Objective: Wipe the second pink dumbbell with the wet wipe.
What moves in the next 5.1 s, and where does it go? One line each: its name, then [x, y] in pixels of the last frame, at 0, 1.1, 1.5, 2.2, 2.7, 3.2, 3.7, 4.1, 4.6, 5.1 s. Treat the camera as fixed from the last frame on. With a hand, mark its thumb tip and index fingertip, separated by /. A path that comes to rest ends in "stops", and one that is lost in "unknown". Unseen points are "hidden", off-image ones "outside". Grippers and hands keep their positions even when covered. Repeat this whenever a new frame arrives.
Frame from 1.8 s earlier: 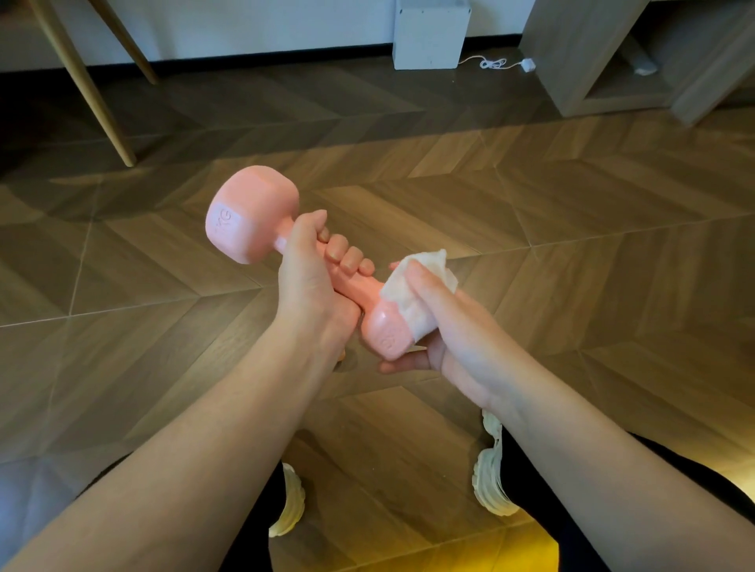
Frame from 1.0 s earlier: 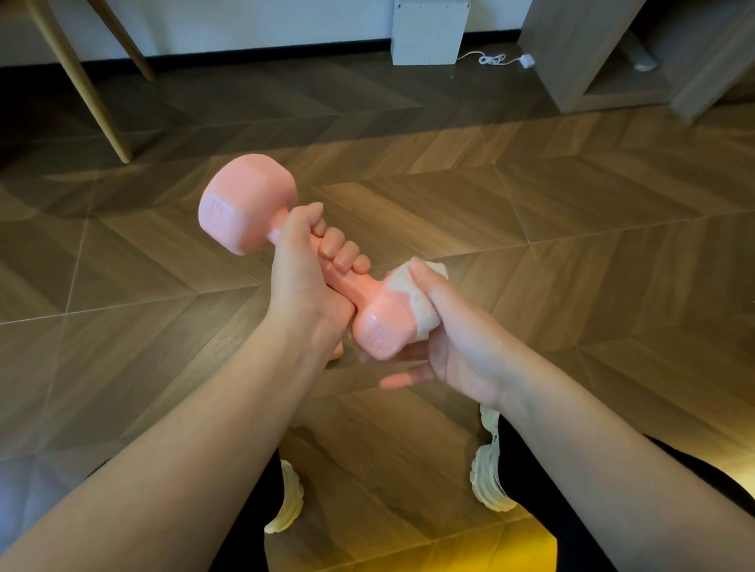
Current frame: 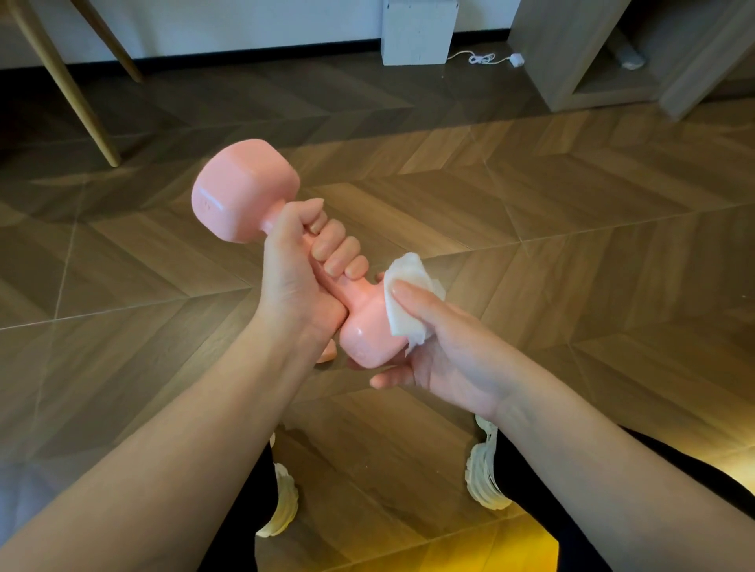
left hand: [326, 205]/[311, 236] [323, 207]/[310, 230] [329, 209]/[315, 234] [320, 201]/[317, 233] [322, 217]/[308, 241] [333, 219]/[316, 243] [324, 214]/[309, 238] [322, 212]/[309, 239] [329, 209]/[312, 235] [328, 200]/[324, 233]
right hand: [389, 285]/[359, 291] [392, 280]/[369, 290] [404, 270]/[359, 303] [366, 314]/[382, 264] [372, 292]/[361, 287] [376, 273]/[365, 293] [399, 260]/[363, 295] [370, 272]/[360, 287] [396, 267]/[366, 293] [405, 272]/[370, 300]

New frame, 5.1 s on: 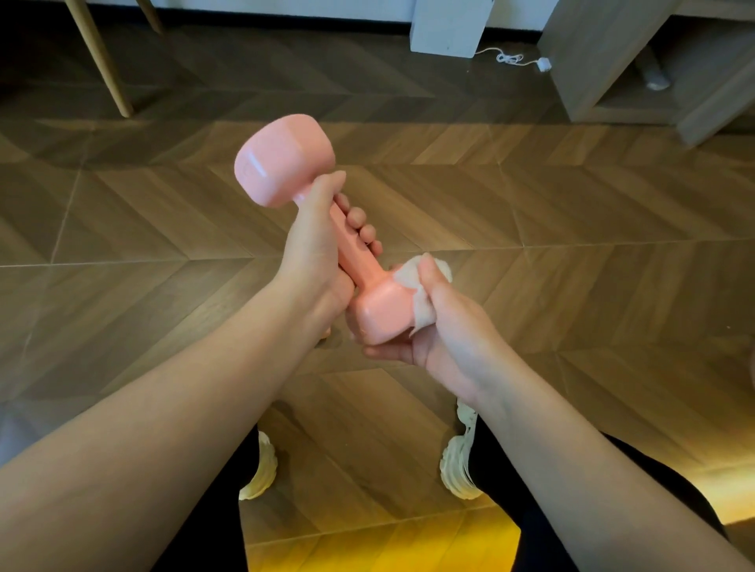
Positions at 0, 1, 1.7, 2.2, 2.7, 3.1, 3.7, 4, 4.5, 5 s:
pink dumbbell: [340, 236] [341, 242] [350, 243] [345, 240] [355, 229] [358, 229] [366, 232] [363, 237] [357, 235] [359, 232]
white wet wipe: [420, 289] [402, 313] [404, 306] [389, 289] [393, 283] [403, 296] [392, 282] [386, 291] [400, 305] [392, 284]
left hand: [350, 176]/[342, 207] [365, 196]/[346, 225] [378, 198]/[358, 222] [371, 187]/[356, 213] [375, 159]/[371, 193] [347, 133]/[373, 196] [350, 133]/[391, 197] [335, 143]/[390, 213] [331, 137]/[382, 202] [323, 133]/[383, 201]
right hand: [416, 255]/[377, 279] [376, 348]/[380, 297] [373, 342]/[391, 300] [371, 340]/[374, 285] [374, 325]/[385, 283] [370, 333]/[392, 290] [383, 335]/[392, 296] [375, 342]/[381, 303] [362, 338]/[390, 301] [373, 337]/[385, 295]

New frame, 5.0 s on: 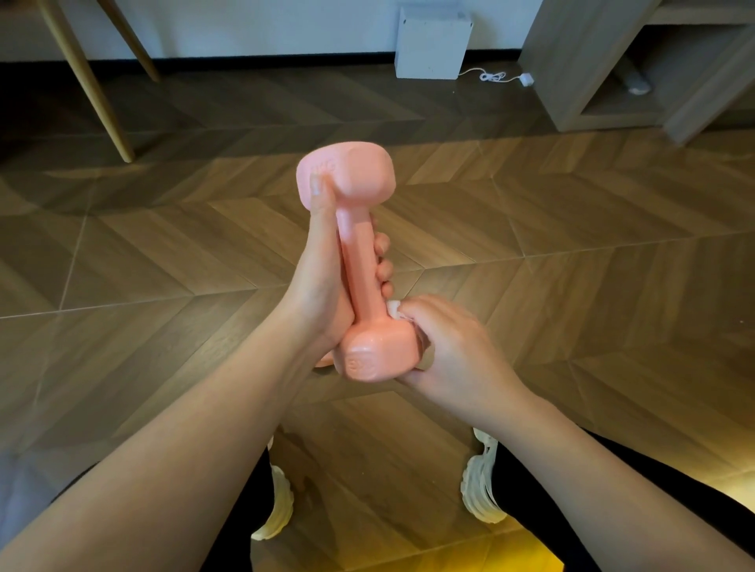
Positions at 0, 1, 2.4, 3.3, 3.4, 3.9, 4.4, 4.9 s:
pink dumbbell: [361, 264] [362, 273] [370, 267] [357, 254] [359, 265] [363, 258] [363, 271] [360, 283]
white wet wipe: [398, 311] [387, 320] [393, 319] [409, 320] [385, 310] [414, 316] [393, 316] [413, 332]
left hand: [320, 173]/[383, 232] [304, 186]/[383, 240] [322, 168]/[400, 235] [302, 163]/[378, 223] [309, 171]/[382, 229] [309, 166]/[385, 223] [330, 169]/[389, 227] [334, 192]/[385, 233]
right hand: [383, 366]/[391, 323] [364, 382]/[382, 338] [369, 377]/[381, 336] [367, 355]/[398, 319] [359, 372]/[373, 327] [385, 353]/[410, 320] [371, 374]/[384, 340] [409, 314]/[408, 350]

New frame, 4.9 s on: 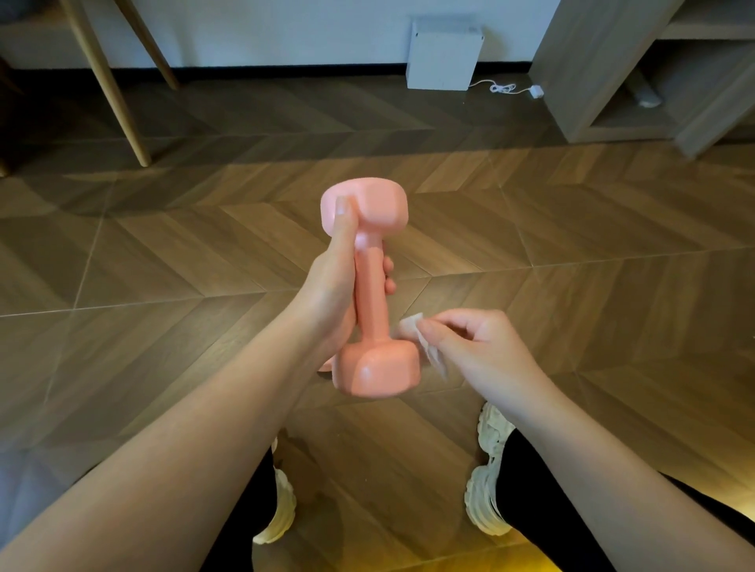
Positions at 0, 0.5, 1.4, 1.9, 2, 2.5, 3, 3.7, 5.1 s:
pink dumbbell: [370, 289] [382, 295] [484, 242] [482, 254] [488, 257] [491, 249] [504, 263] [508, 252] [501, 253]
white wet wipe: [422, 339] [420, 330] [456, 272] [460, 266] [464, 267] [501, 263] [522, 270] [524, 263] [513, 265]
left hand: [348, 200]/[395, 240] [351, 207]/[396, 248] [435, 262]/[444, 277] [454, 306]/[409, 267] [453, 301]/[412, 266] [440, 290]/[415, 264] [457, 298]/[428, 264] [424, 237]/[455, 313] [445, 257]/[428, 274]
right hand: [418, 320]/[417, 356] [404, 328]/[403, 330] [449, 262]/[445, 247] [445, 263]/[437, 257] [455, 259]/[446, 256] [524, 223]/[491, 220] [537, 225]/[526, 221] [541, 213]/[534, 199] [520, 222]/[501, 219]

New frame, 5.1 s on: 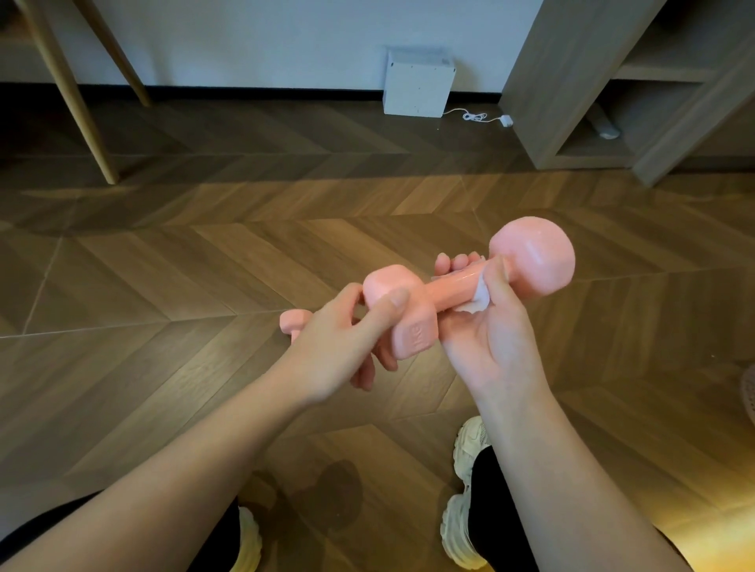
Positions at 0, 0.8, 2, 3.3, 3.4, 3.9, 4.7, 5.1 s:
pink dumbbell: [462, 285] [464, 284] [465, 280] [463, 272] [461, 273] [458, 273] [441, 287] [445, 283]
white wet wipe: [475, 296] [477, 292] [444, 306] [465, 279] [486, 272] [431, 285] [451, 283] [418, 297]
left hand: [403, 293]/[392, 305] [416, 344]/[400, 255] [410, 350]/[414, 261] [401, 349]/[391, 253] [400, 350]/[392, 254] [407, 339]/[388, 257] [381, 316]/[389, 315] [368, 285]/[415, 329]
right hand: [481, 254]/[463, 251] [484, 253]/[471, 253] [442, 279]/[415, 269] [465, 265]/[442, 266] [494, 252]/[474, 250] [414, 291]/[400, 286] [453, 268]/[442, 272] [393, 297]/[393, 312]

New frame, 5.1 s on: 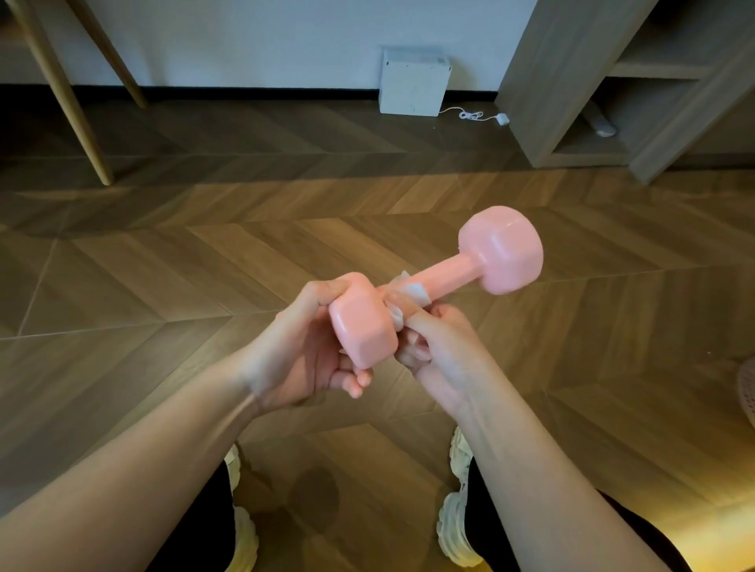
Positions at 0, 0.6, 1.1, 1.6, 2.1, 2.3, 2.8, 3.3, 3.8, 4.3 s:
pink dumbbell: [434, 283] [460, 272] [430, 305] [441, 285] [439, 284] [437, 286] [432, 278] [437, 279] [438, 284] [435, 290]
white wet wipe: [407, 297] [478, 266] [417, 306] [457, 278] [425, 287] [450, 278] [451, 264] [422, 278] [425, 286] [417, 294]
left hand: [357, 285]/[404, 329] [370, 265]/[397, 291] [372, 331]/[362, 279] [404, 343]/[379, 258] [404, 330]/[363, 267] [405, 333]/[367, 271] [398, 324]/[358, 265] [399, 320]/[366, 267] [404, 329]/[369, 266] [384, 296]/[373, 288]
right hand: [382, 297]/[382, 312] [504, 242]/[480, 242] [393, 298]/[396, 322] [477, 253]/[460, 266] [401, 277]/[404, 295] [472, 252]/[458, 265] [450, 258]/[447, 279] [392, 283]/[392, 298] [400, 288]/[407, 301] [392, 297]/[388, 307]

